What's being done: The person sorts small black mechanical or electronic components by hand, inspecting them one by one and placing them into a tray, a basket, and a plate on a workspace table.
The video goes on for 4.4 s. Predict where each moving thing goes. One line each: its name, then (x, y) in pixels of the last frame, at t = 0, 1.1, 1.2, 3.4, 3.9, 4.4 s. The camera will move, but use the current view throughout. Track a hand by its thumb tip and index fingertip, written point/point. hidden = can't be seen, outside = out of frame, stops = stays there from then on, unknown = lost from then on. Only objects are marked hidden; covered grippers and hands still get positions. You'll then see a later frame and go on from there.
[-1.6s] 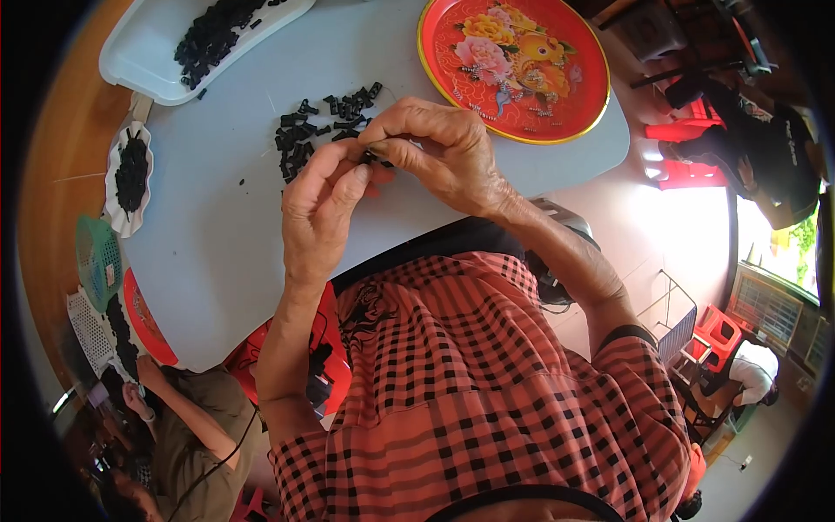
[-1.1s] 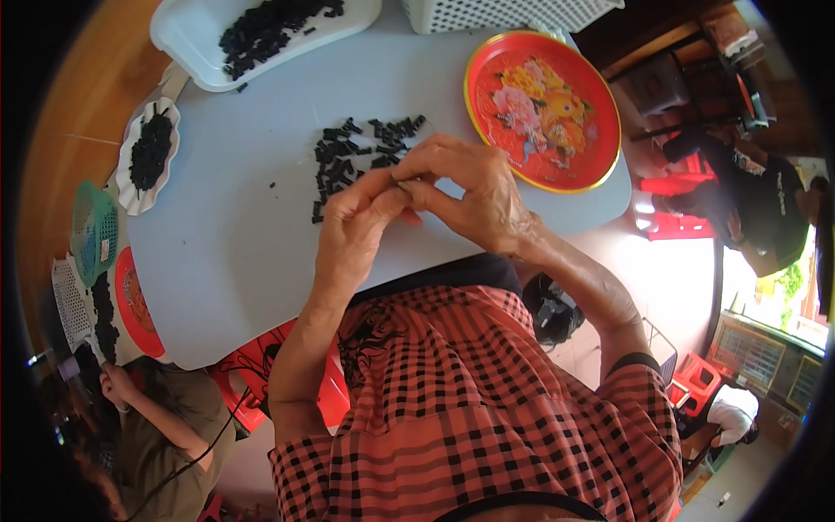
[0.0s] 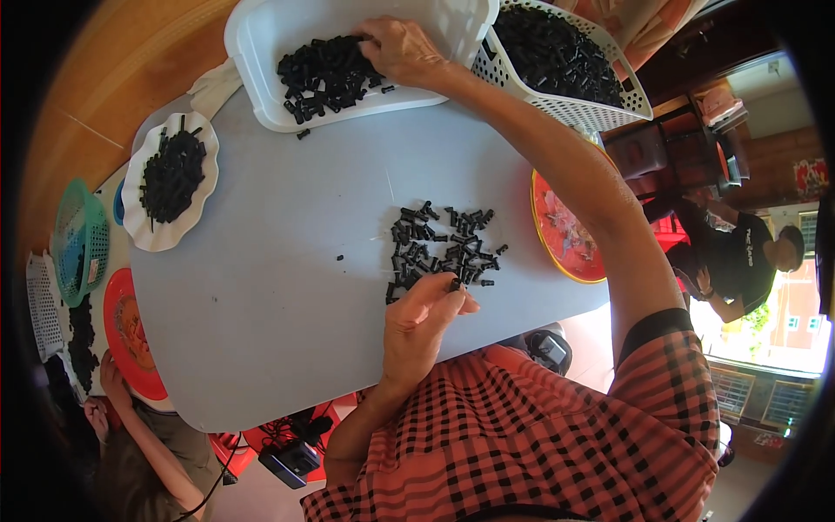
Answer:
right hand: (365, 43)/(359, 35) (373, 77)/(359, 76) (375, 79)/(359, 77) (422, 98)/(415, 99) (433, 111)/(429, 110) (434, 118)/(434, 112)

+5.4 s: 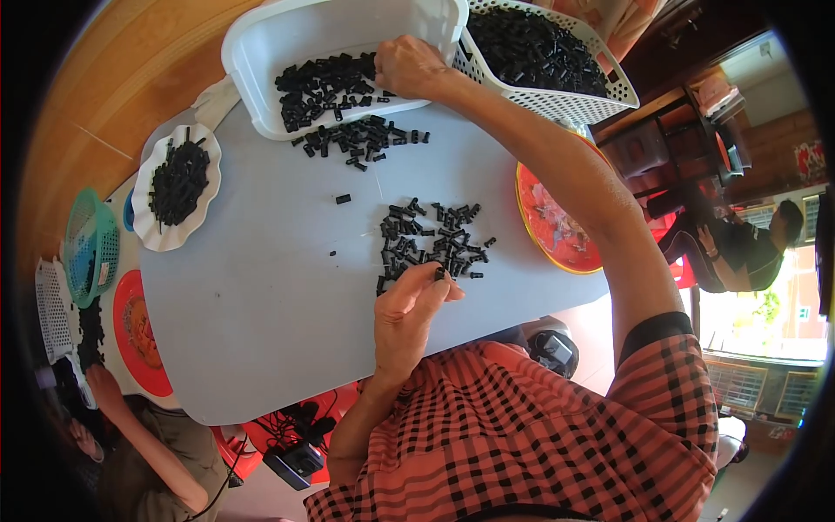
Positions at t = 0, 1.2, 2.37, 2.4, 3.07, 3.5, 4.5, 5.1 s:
small black plastic component: (440, 273) (442, 274) (440, 280) (439, 279) (424, 265) (461, 269) (457, 272) (434, 263)
left hand: (442, 285)/(449, 273) (447, 288)/(451, 270) (441, 291)/(448, 277) (439, 291)/(447, 277) (418, 272)/(434, 268) (457, 276)/(470, 276) (455, 281)/(463, 270) (435, 275)/(444, 266)
right hand: (377, 79)/(385, 69) (256, 137)/(262, 138) (366, 97)/(357, 89) (368, 98)/(359, 91) (462, 243)/(455, 240) (520, 191)/(513, 186) (489, 196)/(483, 188) (455, 219)/(448, 212)

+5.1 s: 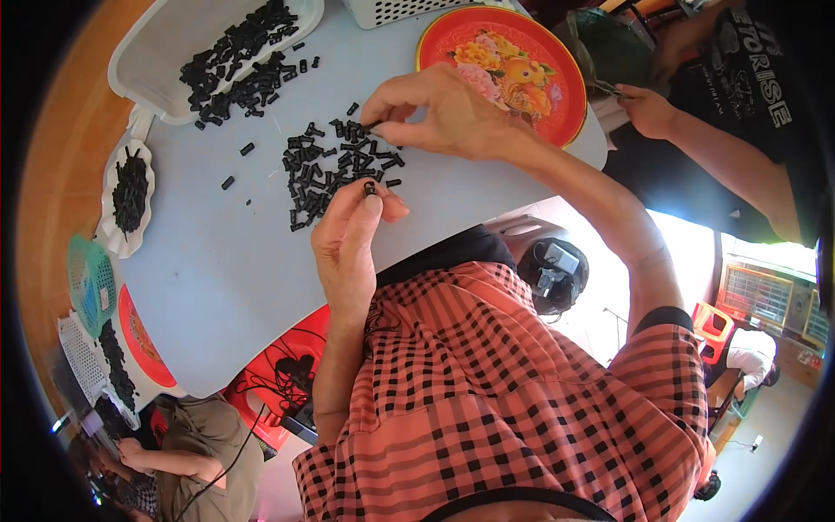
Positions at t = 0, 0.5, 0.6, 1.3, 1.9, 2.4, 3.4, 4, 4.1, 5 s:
small black plastic component: (369, 188) (357, 178) (355, 180) (345, 169) (374, 158) (383, 161) (380, 150) hidden hidden (341, 108)
left hand: (370, 201)/(385, 188) (358, 194)/(374, 179) (355, 195)/(372, 180) (346, 182)/(363, 169) (370, 173)/(389, 160) (369, 171)/(395, 168) (363, 156)/(388, 148) (341, 160)/(366, 146) (335, 161)/(362, 144) (313, 161)/(353, 154)
right hand: (388, 133)/(379, 127) (369, 115)/(362, 107) (363, 106)/(355, 96) (339, 107)/(340, 103) (377, 142)/(363, 139) (388, 150)/(382, 147) (391, 164)/(372, 131) (367, 187)/(363, 165) (359, 186)/(355, 163) (345, 128)/(341, 101)

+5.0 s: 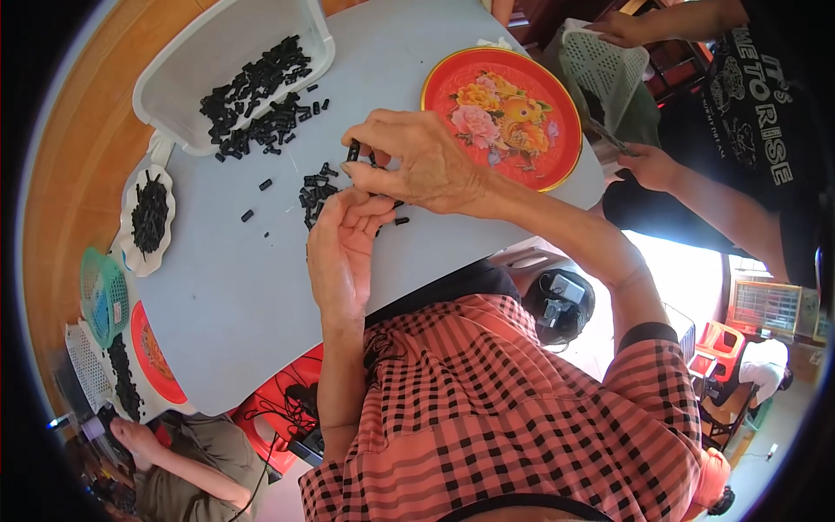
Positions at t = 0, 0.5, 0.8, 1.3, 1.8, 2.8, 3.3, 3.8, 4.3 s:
small black plastic component: (354, 151) (360, 139) (367, 130) (371, 124) (378, 78) hidden hidden hidden hidden
left hand: (328, 199)/(365, 193) (342, 209)/(363, 201) (351, 212)/(368, 202) (355, 216)/(372, 203) (352, 213)/(373, 204) (361, 219)/(381, 207) (373, 219)/(395, 209) (348, 216)/(370, 204) (323, 200)/(304, 179)
right hand: (358, 170)/(354, 145) (360, 162)/(362, 137) (367, 157)/(372, 131) (373, 144)/(374, 123) (375, 100)/(376, 78) (333, 39)/(334, 27) (347, 105)/(332, 104) (328, 121)/(323, 117) (323, 178)/(316, 169)

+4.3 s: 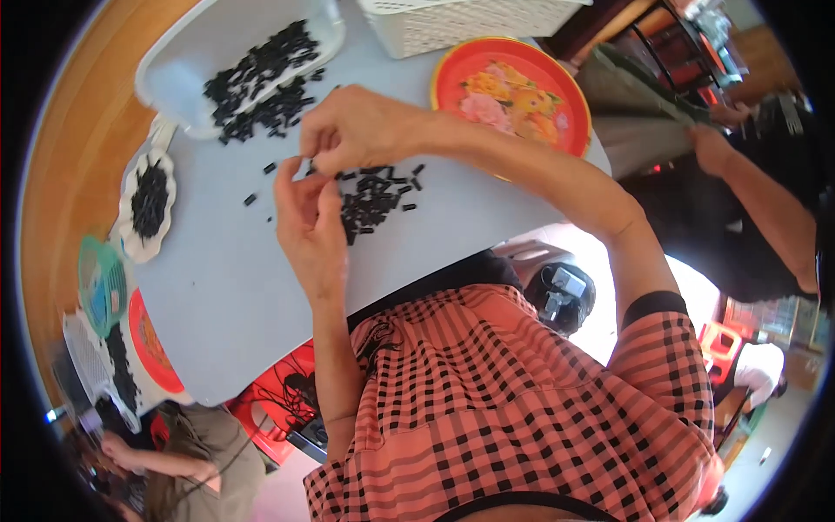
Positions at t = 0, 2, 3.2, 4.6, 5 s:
small black plastic component: (311, 167) (375, 173) (370, 176) (378, 182) (372, 169)
left hand: (323, 184)/(305, 164) (361, 180)/(379, 170) (374, 183)/(392, 168) (380, 184)/(398, 174) (368, 182)/(382, 166)
right hand: (324, 163)/(317, 154) (351, 98)/(338, 94) (390, 177)/(385, 172) (392, 170)/(391, 165) (393, 198)/(367, 151)

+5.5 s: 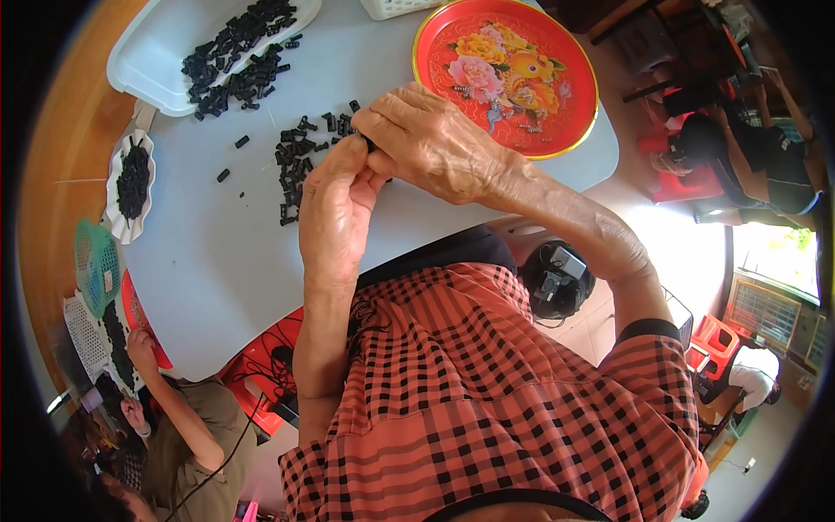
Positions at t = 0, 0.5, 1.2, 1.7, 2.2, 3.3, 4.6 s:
small black plastic component: (369, 144) (372, 134) (374, 26) outside outside hidden hidden
small black plastic component: hidden hidden hidden (347, 149) (344, 139) (384, 134) (352, 159)
left hand: (349, 140)/(376, 143) (342, 134)/(373, 137) (310, 162)/(335, 149) (345, 154)/(344, 124) (353, 146)/(349, 137) (390, 143)/(393, 133) (349, 170)/(366, 156)
right hand: (379, 161)/(365, 129) (376, 151)/(366, 115) (363, 101)/(364, 89) (360, 149)/(341, 117) (397, 113)/(390, 102) (387, 120)/(383, 115) (319, 40)/(313, 35)

